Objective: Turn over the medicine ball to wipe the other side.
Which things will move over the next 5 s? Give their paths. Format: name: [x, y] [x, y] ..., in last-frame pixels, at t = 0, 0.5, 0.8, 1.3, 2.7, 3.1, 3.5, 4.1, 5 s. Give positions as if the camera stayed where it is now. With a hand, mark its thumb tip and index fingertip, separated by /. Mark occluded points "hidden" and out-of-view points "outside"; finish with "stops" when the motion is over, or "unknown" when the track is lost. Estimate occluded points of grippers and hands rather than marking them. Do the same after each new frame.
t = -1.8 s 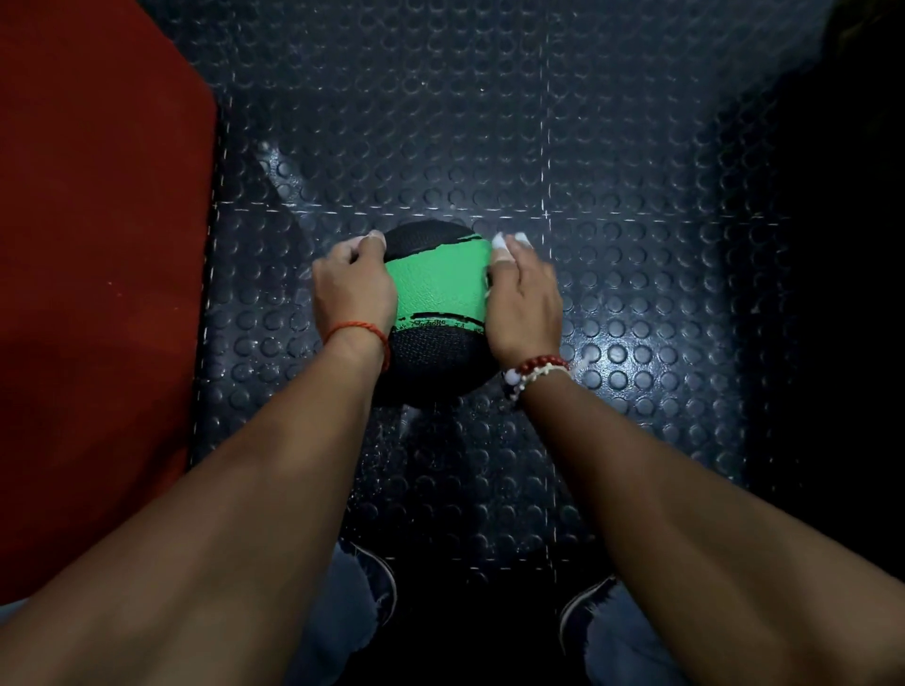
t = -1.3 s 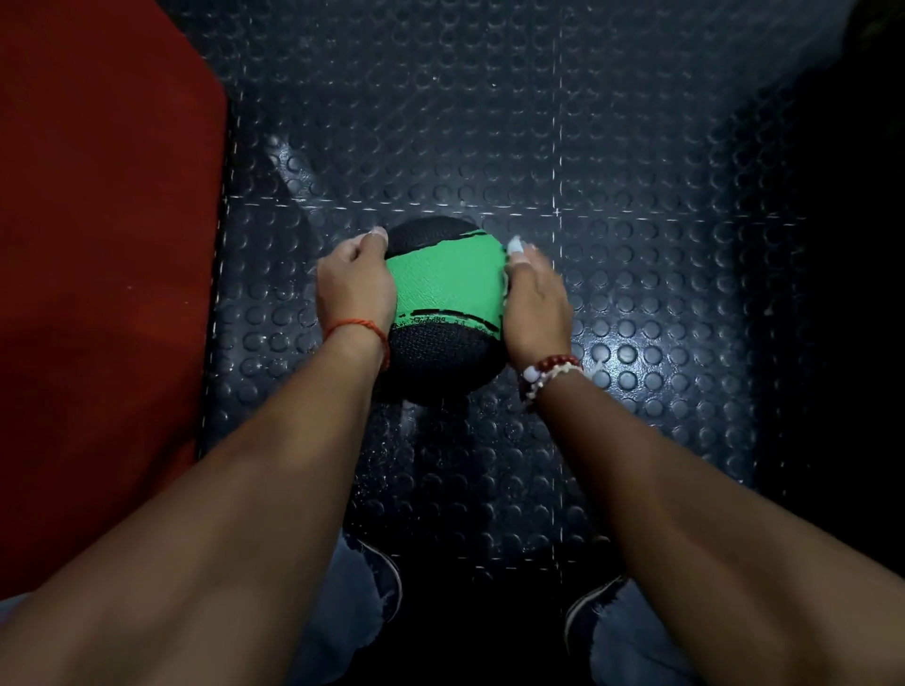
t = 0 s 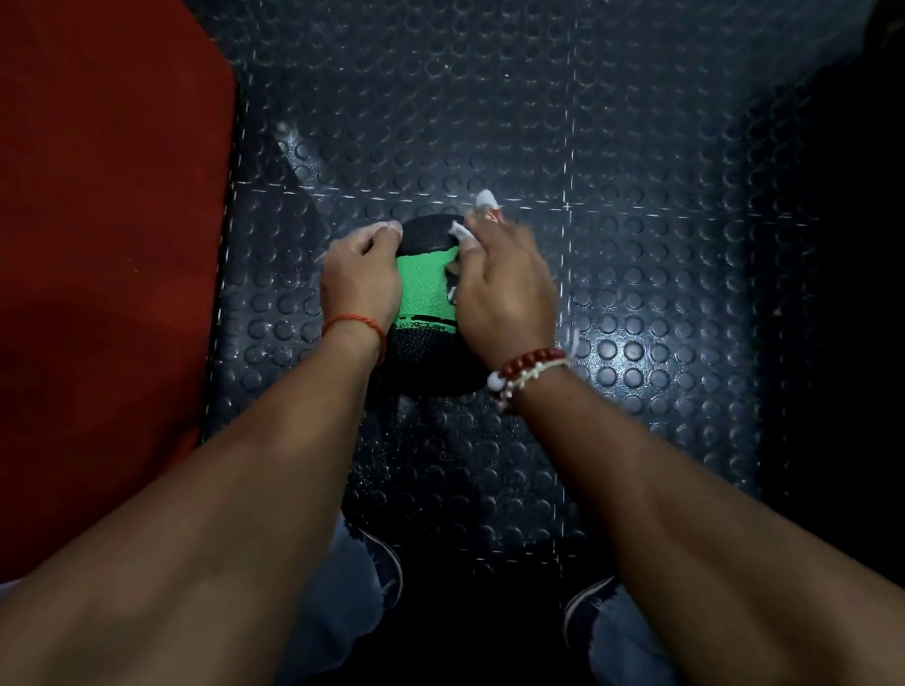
green and black medicine ball: [436, 304] [443, 306] [441, 307] [434, 304] [481, 286] [489, 286] stops
white patterned cloth: [477, 229] [503, 248] [521, 244] [503, 230] [505, 189] [534, 243] [566, 245] [568, 270] [583, 245]
left hand: [390, 222]/[401, 224] [397, 217]/[410, 225] [390, 223]/[401, 226] [381, 224]/[396, 240] [451, 205]/[437, 209] [457, 198]/[446, 220] [462, 186]/[450, 217] [451, 194]/[448, 244] [452, 194]/[452, 238]
right hand: [478, 228]/[473, 202] [503, 253]/[506, 225] [533, 239]/[506, 272] [507, 232]/[492, 228] [492, 220]/[491, 191] [509, 257]/[529, 215] [557, 250]/[553, 236] [557, 268]/[571, 248] [595, 248]/[587, 242]

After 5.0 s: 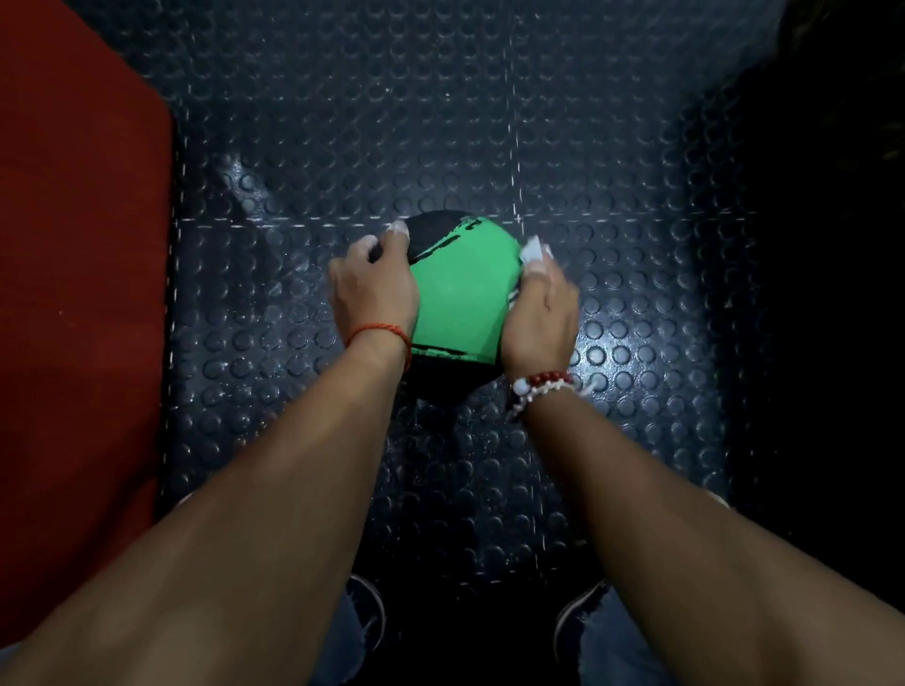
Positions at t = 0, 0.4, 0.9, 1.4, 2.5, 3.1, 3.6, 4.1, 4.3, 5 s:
white patterned cloth: [532, 259] [502, 252] [486, 240] [472, 215] [495, 224] [494, 236] [519, 249] [514, 238] [474, 239] [513, 234]
left hand: [395, 219]/[402, 262] [392, 216]/[396, 264] [393, 216]/[401, 254] [402, 217]/[407, 256] [412, 218]/[397, 229] [373, 226]/[343, 225] [396, 215]/[344, 205] [409, 217]/[354, 200] [404, 216]/[356, 201] [394, 210]/[361, 212]
right hand: [542, 262]/[536, 255] [491, 262]/[503, 220] [475, 256]/[482, 218] [470, 217]/[469, 198] [507, 219]/[483, 226] [478, 241]/[486, 214] [528, 257]/[517, 256] [521, 241]/[509, 236] [460, 241]/[471, 209] [522, 231]/[521, 206]

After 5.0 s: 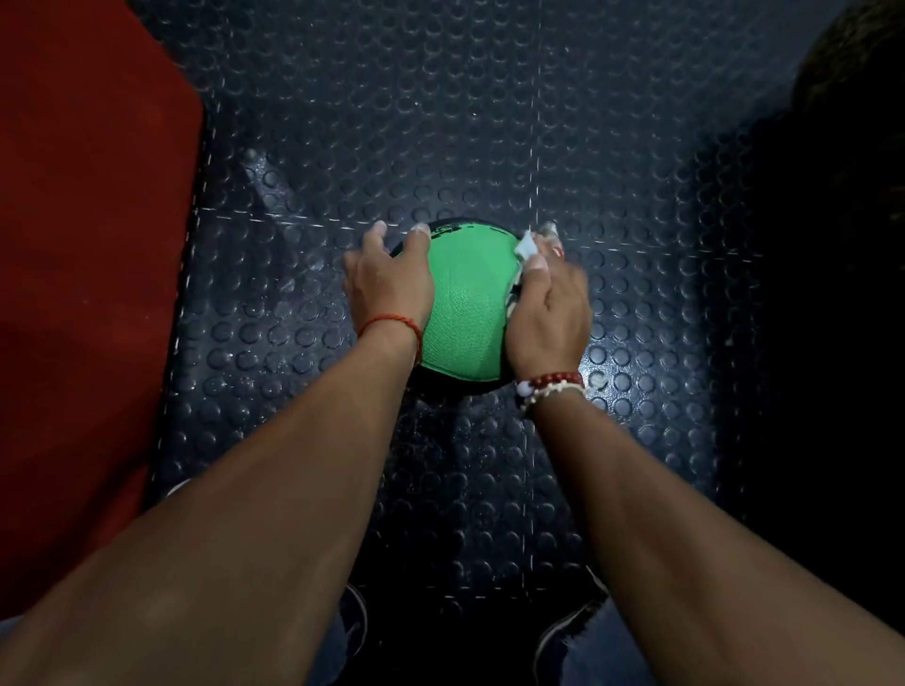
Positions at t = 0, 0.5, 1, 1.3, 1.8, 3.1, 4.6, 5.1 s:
green and black medicine ball: [461, 306] [461, 294] [463, 297] [468, 301] [457, 307] [456, 315] [441, 315] [440, 318]
white patterned cloth: [532, 255] [508, 261] [523, 254] [526, 267] [525, 260] [538, 269] [503, 276] [493, 256]
left hand: [418, 220]/[383, 218] [412, 209]/[394, 223] [413, 210]/[397, 226] [426, 214]/[391, 213] [409, 227]/[379, 218] [402, 222]/[364, 219] [405, 228]/[354, 209] [414, 230]/[366, 208]
right hand: [542, 253]/[542, 228] [505, 276]/[517, 233] [523, 266]/[532, 226] [516, 282]/[522, 240] [530, 273]/[528, 244] [532, 273]/[535, 264] [504, 289]/[502, 266] [498, 259]/[495, 245]

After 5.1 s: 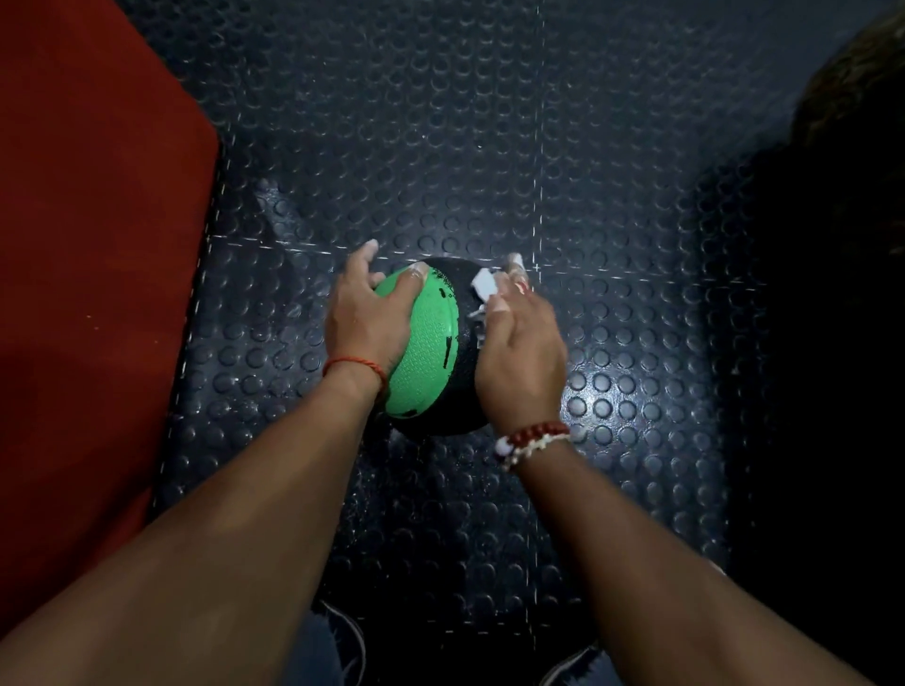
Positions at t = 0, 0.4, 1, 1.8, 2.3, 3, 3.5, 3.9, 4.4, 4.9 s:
green and black medicine ball: [444, 347] [446, 345] [449, 347] [454, 348] [454, 348] [449, 348] [436, 352] [434, 355] [476, 344] [473, 341]
white patterned cloth: [496, 287] [509, 279] [514, 286] [503, 273] [494, 270] [527, 298] [518, 302] [515, 303] [541, 289] [558, 302]
left hand: [419, 261]/[373, 238] [423, 258]/[376, 236] [433, 260]/[390, 232] [445, 263]/[403, 232] [448, 265]/[407, 233] [434, 262]/[391, 228] [414, 273]/[379, 239] [405, 277]/[359, 249] [444, 271]/[407, 246] [447, 263]/[418, 259]
right hand: [502, 291]/[499, 276] [518, 278]/[502, 285] [526, 293]/[512, 296] [510, 279]/[506, 264] [507, 274]/[502, 268] [540, 304]/[520, 307] [530, 310]/[514, 313] [523, 309]/[497, 315] [550, 298]/[551, 279] [573, 312]/[547, 316]

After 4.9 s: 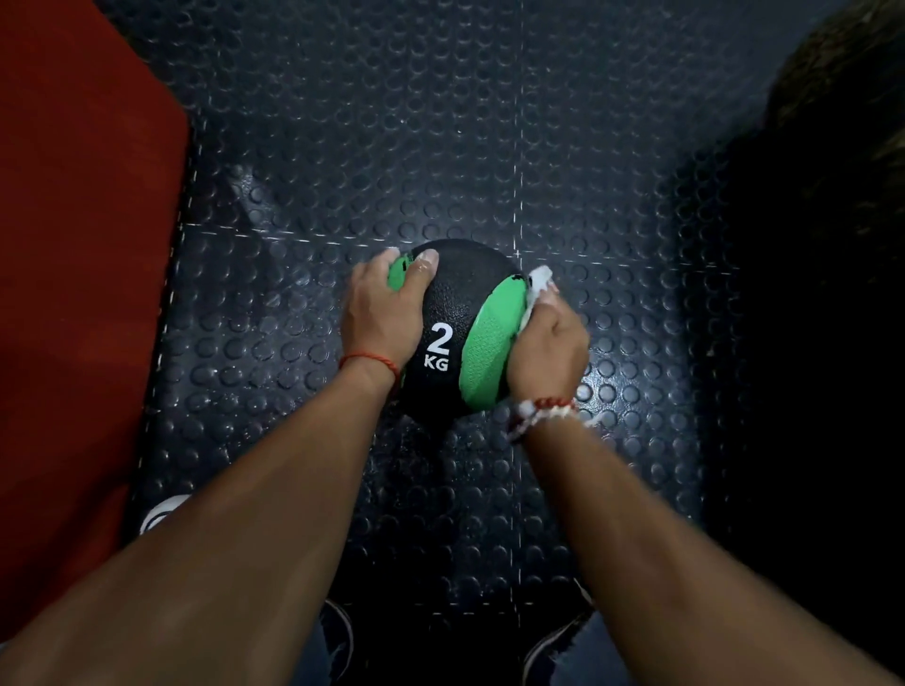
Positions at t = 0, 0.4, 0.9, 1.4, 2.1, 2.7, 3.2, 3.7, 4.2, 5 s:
green and black medicine ball: [454, 327] [450, 321] [448, 309] [443, 303] [444, 308] [436, 312] [416, 311] [415, 311] [416, 309] [408, 306]
white patterned cloth: [537, 287] [535, 281] [520, 259] [511, 262] [534, 295] [524, 278] [504, 284] [498, 263] [501, 259] [468, 284]
left hand: [426, 248]/[398, 246] [414, 238]/[407, 268] [421, 219]/[411, 273] [408, 219]/[402, 272] [408, 224]/[405, 274] [417, 219]/[381, 242] [401, 228]/[356, 243] [395, 232]/[375, 252] [399, 225]/[368, 249] [389, 228]/[364, 252]
right hand: [551, 296]/[527, 301] [552, 284]/[522, 302] [530, 263]/[528, 245] [510, 267]/[525, 234] [517, 292]/[532, 288] [511, 283]/[520, 273] [489, 293]/[507, 274] [504, 273]/[493, 271] [507, 265]/[491, 268] [453, 291]/[482, 260]

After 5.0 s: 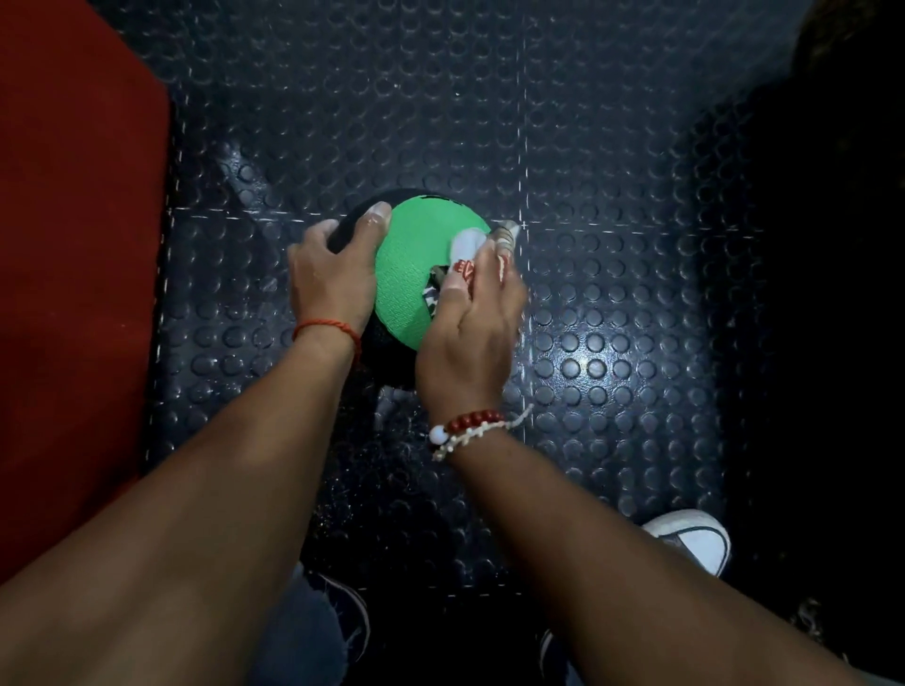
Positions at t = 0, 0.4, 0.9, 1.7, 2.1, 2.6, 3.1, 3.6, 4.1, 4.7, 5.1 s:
green and black medicine ball: [409, 286] [411, 288] [412, 285] [414, 288] [413, 286] [403, 291] [401, 292] [381, 301] [372, 309] [425, 297] [436, 306]
white patterned cloth: [471, 259] [509, 254] [481, 240] [497, 261] [485, 215] [473, 220] [473, 257] [455, 255] [432, 258] [527, 264] [471, 247]
left hand: [384, 201]/[360, 230] [387, 196]/[363, 228] [382, 194]/[370, 240] [383, 200]/[375, 248] [376, 208]/[374, 245] [365, 223]/[369, 235] [346, 225]/[350, 223] [317, 232]/[325, 250] [358, 224]/[293, 221] [404, 204]/[390, 229] [416, 229]/[401, 247]
right hand: [455, 267]/[486, 232] [505, 259]/[525, 239] [472, 244]/[491, 202] [474, 265]/[504, 238] [489, 210]/[489, 196] [479, 221]/[482, 197] [467, 255]/[491, 228] [452, 260]/[465, 228] [432, 270]/[445, 231] [535, 268]/[501, 278] [471, 256]/[481, 213]

